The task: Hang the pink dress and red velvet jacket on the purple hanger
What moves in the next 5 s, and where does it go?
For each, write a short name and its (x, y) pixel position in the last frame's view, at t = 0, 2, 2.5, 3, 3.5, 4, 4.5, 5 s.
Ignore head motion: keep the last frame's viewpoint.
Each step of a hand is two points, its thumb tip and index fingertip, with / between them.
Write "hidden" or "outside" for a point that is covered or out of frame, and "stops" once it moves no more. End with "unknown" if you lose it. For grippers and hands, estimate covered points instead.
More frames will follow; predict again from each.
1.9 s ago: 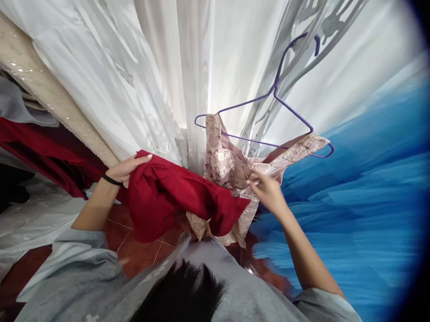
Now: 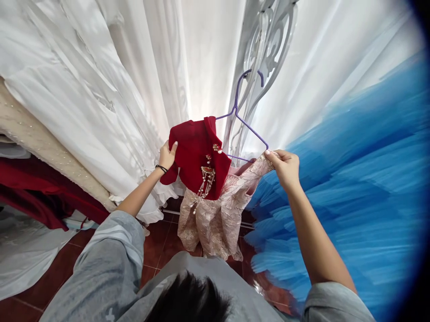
red velvet jacket: (198, 157) (227, 155) (244, 157) (225, 165) (226, 159) (224, 172) (228, 163) (229, 167)
pink brocade dress: (218, 207) (210, 230) stops
purple hanger: (236, 127) (238, 113) stops
left hand: (176, 138)/(173, 140) (195, 133)/(179, 137) (195, 137)/(184, 144) (198, 142)/(201, 133) (219, 120)/(219, 122) (226, 130)/(227, 127) (224, 159)/(220, 157) (214, 146)/(211, 149)
right hand: (265, 152)/(270, 163) (312, 145)/(311, 150) (316, 158)/(316, 164) (227, 174)/(230, 173) (244, 168)/(239, 168) (230, 141)/(224, 134) (250, 208)/(253, 204) (281, 156)/(287, 144)

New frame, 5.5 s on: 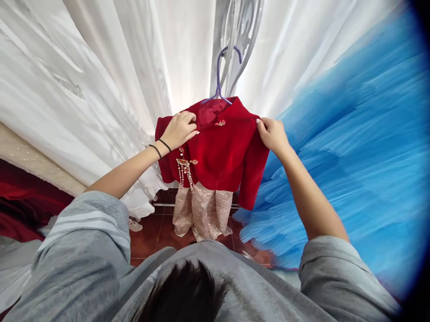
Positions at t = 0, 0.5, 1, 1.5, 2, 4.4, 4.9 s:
red velvet jacket: (214, 148) (215, 153) (213, 153) (214, 147) (218, 158) hidden hidden
pink brocade dress: (203, 211) (203, 211) (203, 211) (203, 211) (203, 211) (215, 187) (205, 183)
left hand: (200, 131)/(198, 130) (165, 132)/(163, 127) (167, 146)/(166, 144) (200, 140)/(212, 134) (214, 127)/(213, 130) (180, 181)/(190, 185) (178, 182)/(180, 183)
right hand: (258, 120)/(256, 128) (197, 129)/(200, 125) (199, 112)/(203, 96) (219, 156)/(216, 157) (194, 144)/(193, 147) unknown

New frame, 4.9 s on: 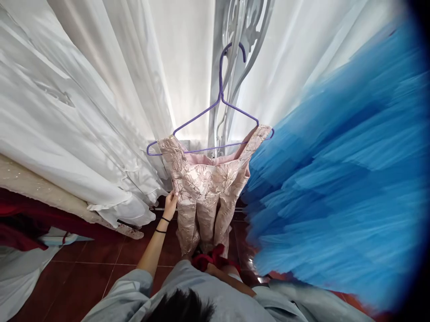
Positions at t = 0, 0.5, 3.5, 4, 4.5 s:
pink brocade dress: (207, 192) (209, 199) hidden (204, 235) (204, 231)
left hand: (178, 192)/(180, 192) (148, 144)/(160, 139) unknown

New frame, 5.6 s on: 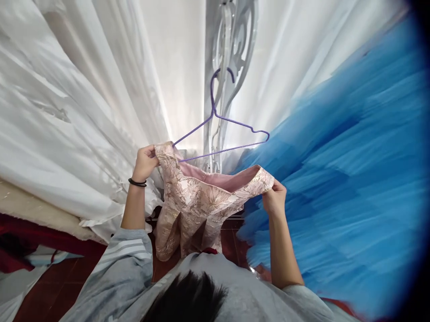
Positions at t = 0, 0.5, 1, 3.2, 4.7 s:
red velvet jacket: (210, 250) (210, 250) (210, 250) (210, 239) (228, 253)
pink brocade dress: (202, 204) (222, 194) (215, 197) stops
left hand: (168, 155)/(166, 151) (163, 153)/(158, 154) (166, 161)/(165, 153) (207, 247)/(208, 225) unknown
right hand: (258, 181)/(261, 176) (293, 146)/(292, 140) (265, 146)/(265, 144) (211, 227)/(213, 231) (225, 232)/(227, 231)

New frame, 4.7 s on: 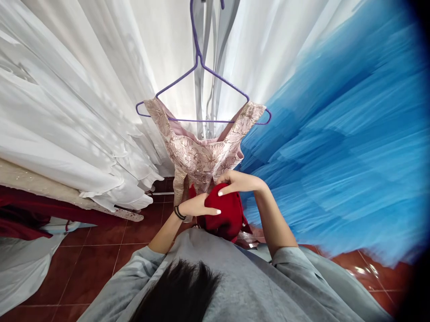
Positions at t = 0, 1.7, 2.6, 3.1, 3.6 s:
red velvet jacket: (222, 213) (215, 194) (207, 200) (167, 196) (122, 157)
pink brocade dress: (203, 163) (203, 163) (203, 163) (203, 163) (198, 172)
right hand: (217, 193)/(219, 192) (252, 188)/(250, 174) (248, 197)/(241, 195) (247, 144)/(250, 130) (242, 112)/(242, 118)

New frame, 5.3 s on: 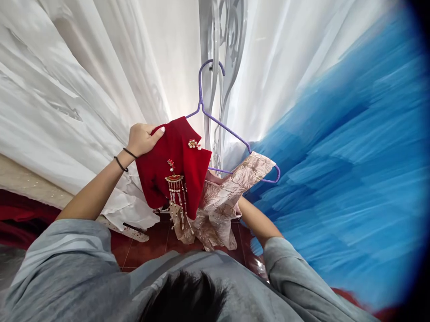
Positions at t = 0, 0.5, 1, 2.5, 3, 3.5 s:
red velvet jacket: (175, 165) (186, 165) (209, 155) (209, 157) (216, 165) (215, 158)
left hand: (162, 129)/(147, 138) (162, 131)/(146, 139) (175, 142)/(161, 150) (244, 145)/(230, 144) (223, 133)/(212, 138) (208, 147)/(211, 147)

